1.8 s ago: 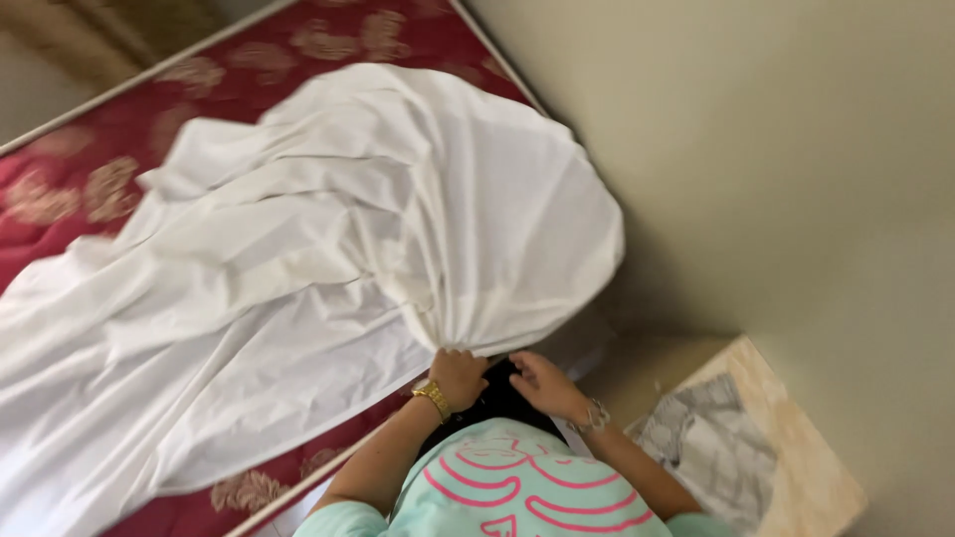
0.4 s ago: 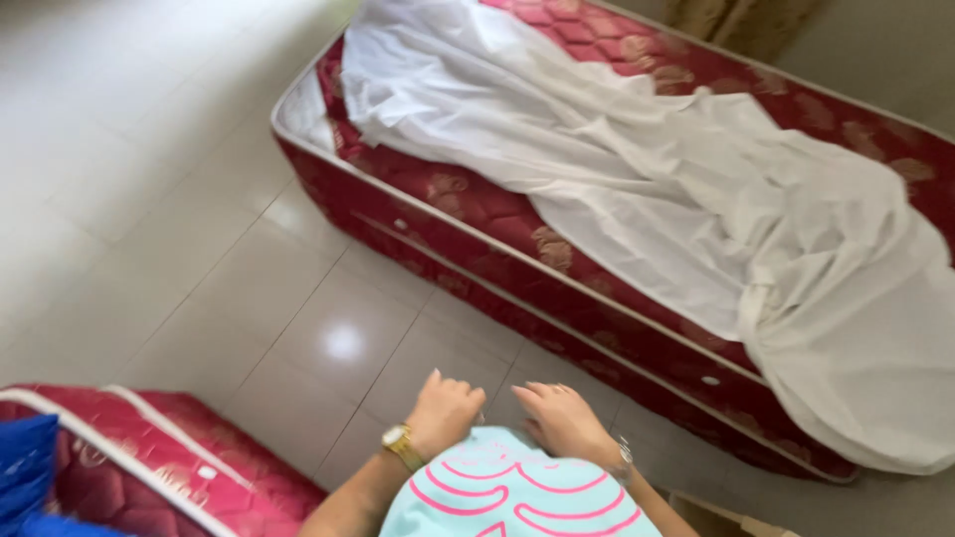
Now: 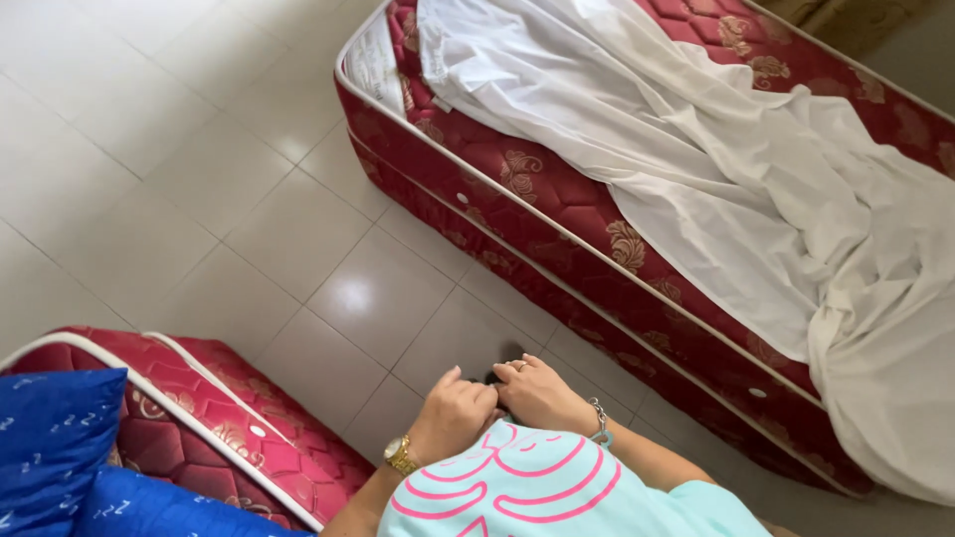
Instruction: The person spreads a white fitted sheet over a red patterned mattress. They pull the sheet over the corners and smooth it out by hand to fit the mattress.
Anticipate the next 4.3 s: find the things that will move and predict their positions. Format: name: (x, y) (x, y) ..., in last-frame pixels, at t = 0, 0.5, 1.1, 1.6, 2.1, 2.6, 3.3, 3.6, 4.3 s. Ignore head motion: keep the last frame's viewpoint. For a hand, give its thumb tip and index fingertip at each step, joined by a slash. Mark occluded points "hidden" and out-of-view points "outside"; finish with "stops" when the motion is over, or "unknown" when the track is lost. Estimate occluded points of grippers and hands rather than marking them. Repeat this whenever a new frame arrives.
left hand: (498, 414)/(487, 405) (443, 260)/(437, 262) (353, 149)/(343, 153) (241, 49)/(235, 48) outside outside outside outside outside
right hand: (506, 406)/(504, 392) (460, 260)/(453, 256) (371, 149)/(357, 144) (269, 78)/(266, 71) outside outside outside outside outside

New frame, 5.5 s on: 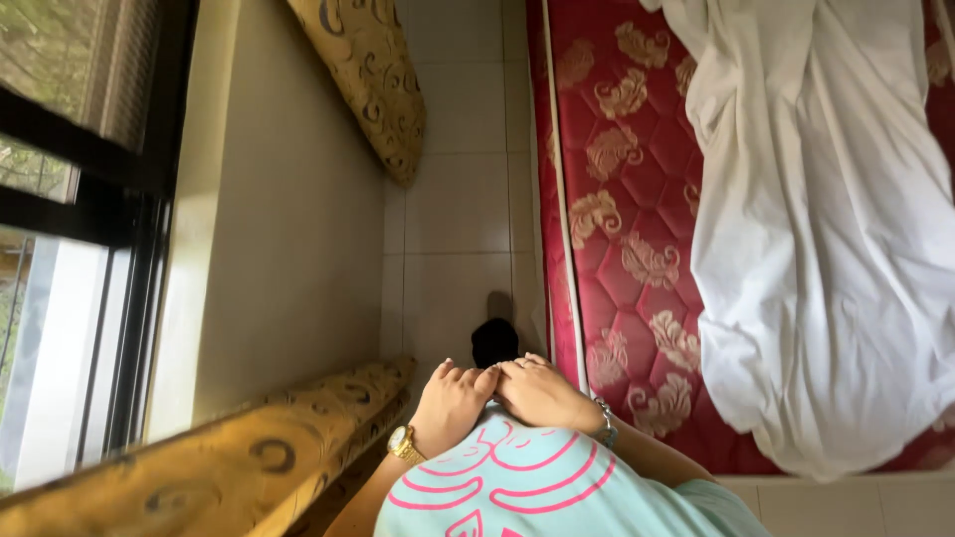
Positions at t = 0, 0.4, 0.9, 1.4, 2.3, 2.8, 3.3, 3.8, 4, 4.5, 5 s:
white fitted sheet: (821, 194) (821, 194) (821, 194) (821, 194) (821, 194) (821, 194) (790, 111) (781, 55) (785, 43) (812, 30) (836, 38)
left hand: (481, 391)/(491, 369) (454, 225)/(456, 212) (469, 121)/(468, 119) outside outside outside outside outside outside outside outside
right hand: (508, 397)/(503, 385) (474, 239)/(472, 231) (491, 135)/(489, 128) (502, 11)/(505, 3) outside outside outside outside outside outside outside

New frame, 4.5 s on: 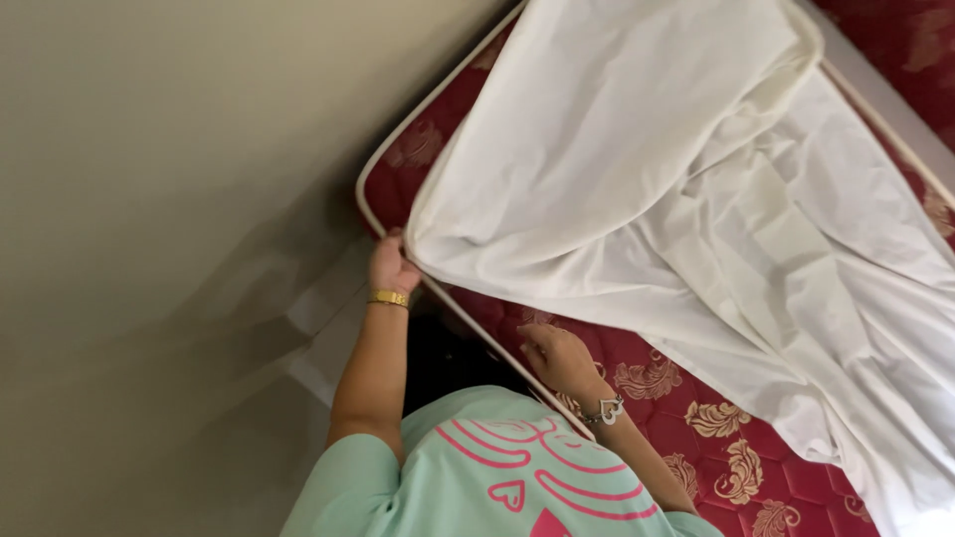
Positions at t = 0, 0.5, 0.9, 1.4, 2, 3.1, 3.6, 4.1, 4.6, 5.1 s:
white fitted sheet: (731, 224) (752, 215) (754, 183) (702, 159) (716, 224) (709, 254) (762, 339) stops
left hand: (401, 229)/(407, 221) (404, 232)/(403, 235) (368, 188)/(376, 195) (353, 200)/(372, 203) (371, 262)/(357, 271) (533, 385)/(532, 370) outside/(598, 526) outside outside outside
right hand: (524, 346)/(521, 331) (514, 319)/(512, 294) (517, 294)/(523, 257) (508, 305)/(507, 272) (493, 373)/(489, 354) (552, 476)/(561, 466) outside outside outside outside

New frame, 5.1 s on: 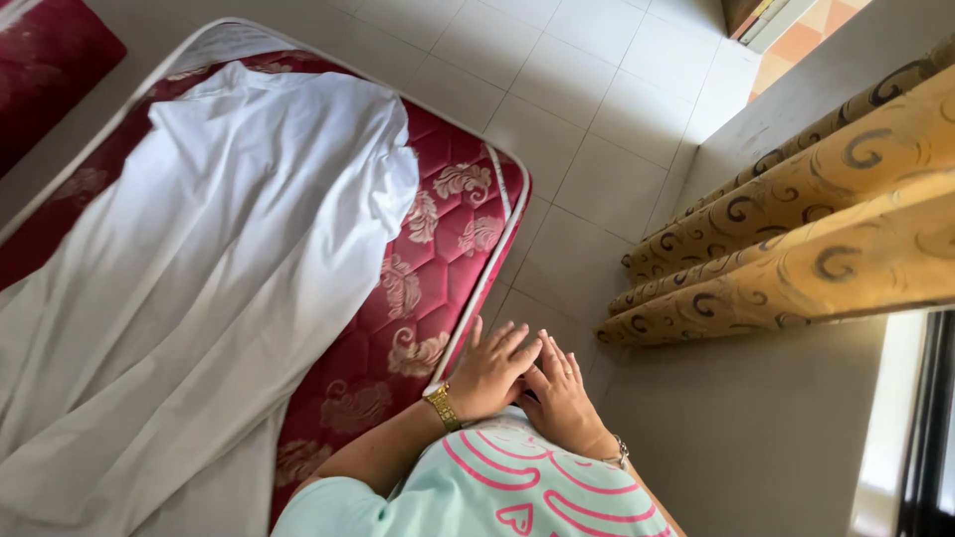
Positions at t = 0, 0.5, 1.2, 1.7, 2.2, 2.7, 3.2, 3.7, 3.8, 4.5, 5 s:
white fitted sheet: (187, 313) (187, 313) (187, 313) (187, 313) (187, 313) (187, 313) outside outside outside outside outside
left hand: (521, 377)/(536, 340) (544, 251)/(544, 243) (502, 109)/(504, 95) (400, 30)/(391, 16) (308, 103)/(286, 107) (278, 206)/(279, 218) (183, 127)/(164, 171) outside outside (137, 9)/(91, 27) (140, 16)/(117, 38)
right hand: (522, 402)/(520, 361) (545, 269)/(543, 249) (498, 114)/(500, 102) (406, 21)/(398, 12) (324, 16)/(303, 10) (231, 28)/(207, 28) (136, 31)/(101, 42) (98, 36)/(63, 48) (82, 7)/(50, 14) (34, 32)/(17, 29) (110, 52)/(84, 67)

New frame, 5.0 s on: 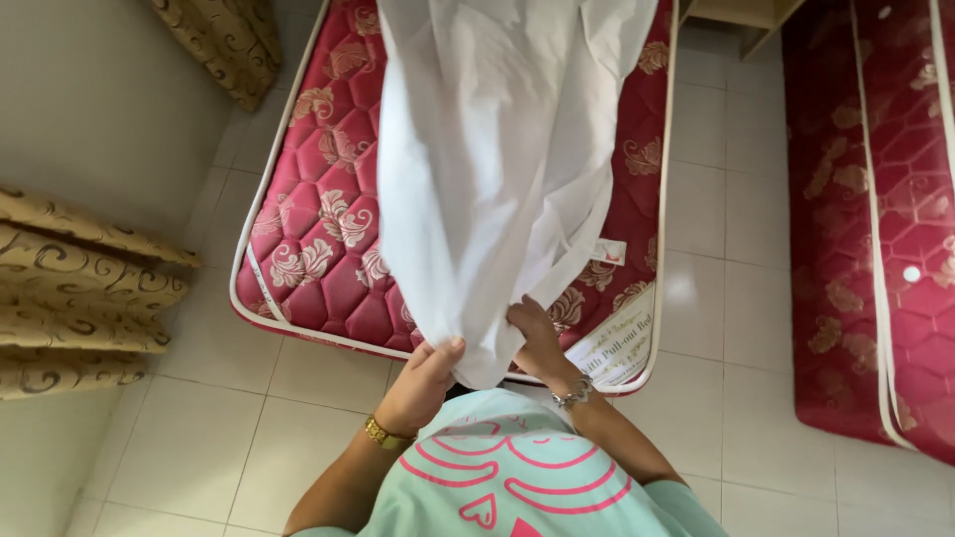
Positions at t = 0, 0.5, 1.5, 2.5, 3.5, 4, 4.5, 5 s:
white fitted sheet: (500, 149) (395, 122) (277, 139) (245, 166) (504, 144) (633, 60) (675, 45) (653, 94)
left hand: (453, 339)/(474, 328) (374, 267)/(403, 256) (213, 343)/(217, 341) (344, 397)/(350, 395) (510, 383)/(515, 358) (683, 296)/(672, 292) (696, 283)/(701, 267) (661, 290)/(668, 269)
right hand: (493, 335)/(493, 303) (480, 367)/(472, 348) (333, 343)/(334, 337) (449, 363)/(437, 360) (671, 386)/(665, 378) (787, 416)/(792, 418) (746, 327)/(760, 314) (812, 297)/(811, 296)

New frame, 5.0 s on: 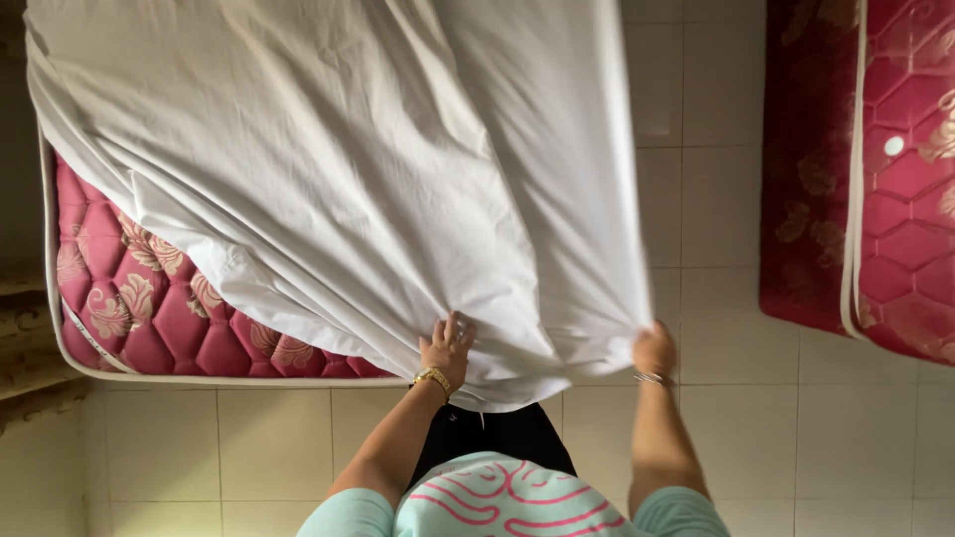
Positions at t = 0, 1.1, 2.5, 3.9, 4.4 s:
white fitted sheet: (366, 164) (360, 134) (208, 100) (46, 176) (87, 180)
left hand: (460, 357)/(473, 324) (428, 378)/(430, 372) (166, 419)/(178, 414) outside (24, 314)/(67, 314)
right hand: (639, 325)/(641, 320) (538, 385)/(533, 377) (208, 321)/(204, 297) (48, 377)/(34, 382) (61, 370)/(47, 370)

